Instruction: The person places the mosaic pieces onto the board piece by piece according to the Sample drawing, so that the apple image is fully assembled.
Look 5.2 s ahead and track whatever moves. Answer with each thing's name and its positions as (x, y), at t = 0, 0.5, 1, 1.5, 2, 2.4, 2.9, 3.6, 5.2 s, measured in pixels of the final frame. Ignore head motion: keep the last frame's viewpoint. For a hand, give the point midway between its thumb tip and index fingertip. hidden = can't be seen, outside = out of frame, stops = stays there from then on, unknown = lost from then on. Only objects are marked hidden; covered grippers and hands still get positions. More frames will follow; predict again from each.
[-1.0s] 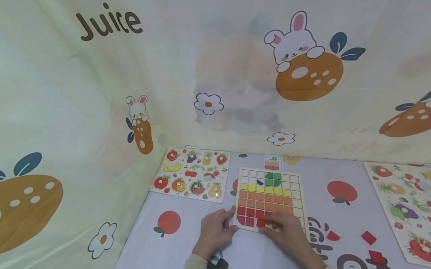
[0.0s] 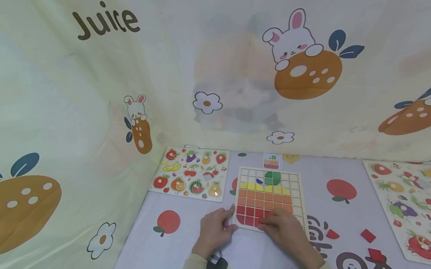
red square mosaic tile: (368, 235) (368, 235) (368, 235) (356, 230) (344, 224) (308, 222) (275, 223) (269, 224) (268, 225)
right hand: (265, 221) (290, 211) (363, 234) unknown

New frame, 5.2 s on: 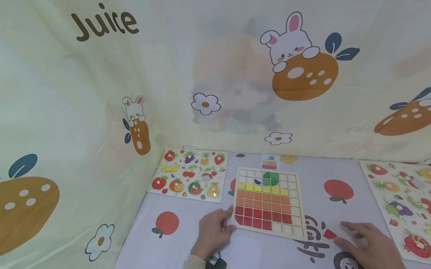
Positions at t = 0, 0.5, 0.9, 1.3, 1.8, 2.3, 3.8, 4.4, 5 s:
red square mosaic tile: hidden hidden hidden (356, 241) (311, 224) (286, 225) (276, 227) stops

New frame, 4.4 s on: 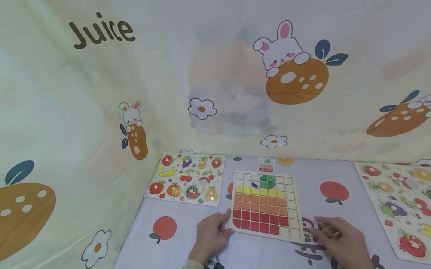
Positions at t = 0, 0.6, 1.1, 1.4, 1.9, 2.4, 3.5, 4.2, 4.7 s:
red quarter-circle mosaic tile: (327, 236) (326, 235) (325, 226) (314, 220) (290, 229) (284, 230) stops
right hand: (314, 221) (328, 233) (326, 222) (315, 215) (293, 224) (290, 225) (292, 223) (296, 221) (297, 220)

